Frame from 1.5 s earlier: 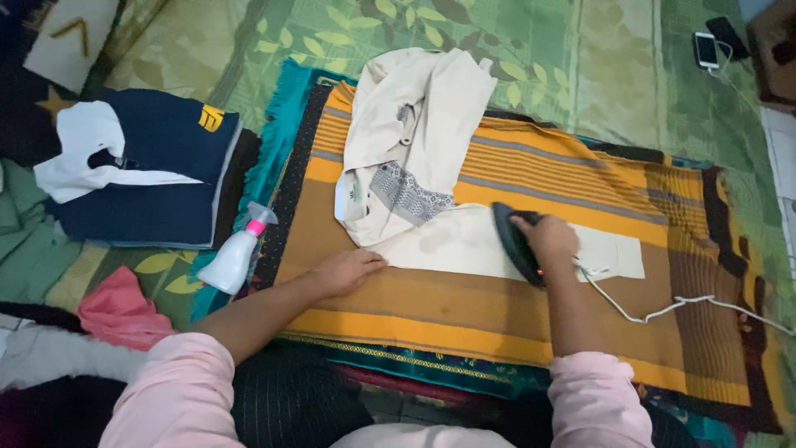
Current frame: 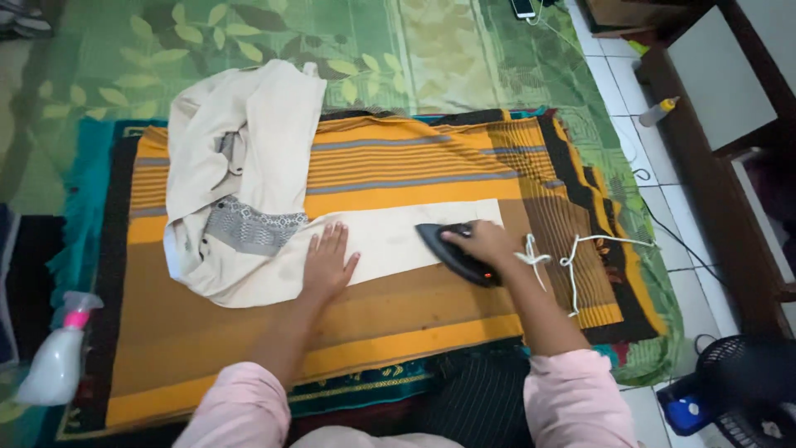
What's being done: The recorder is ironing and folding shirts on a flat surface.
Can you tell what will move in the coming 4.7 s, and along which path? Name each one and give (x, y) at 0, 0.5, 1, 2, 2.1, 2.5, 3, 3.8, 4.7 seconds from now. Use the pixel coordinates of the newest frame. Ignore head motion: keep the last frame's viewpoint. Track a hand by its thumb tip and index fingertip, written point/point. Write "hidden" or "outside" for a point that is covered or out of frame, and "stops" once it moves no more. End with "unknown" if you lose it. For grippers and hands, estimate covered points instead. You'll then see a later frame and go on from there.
black clothes iron: (458, 253) (460, 231) (435, 248) (428, 247) (420, 243) (482, 232) (431, 249) (346, 225) (323, 239)
left hand: (357, 255)/(344, 226) (352, 254)/(346, 237) (369, 287)/(364, 278) (365, 289)/(364, 272) (364, 290)/(364, 273) (365, 291)/(365, 275) (235, 274)/(195, 286) (224, 291)/(215, 298) (224, 289)/(216, 296)
right hand: (444, 234)/(466, 232) (452, 209)/(474, 217) (425, 239)/(442, 228) (427, 235)/(441, 223) (418, 228)/(436, 221) (485, 212)/(500, 215) (420, 239)/(437, 229) (330, 220)/(356, 206) (309, 236)/(337, 221)

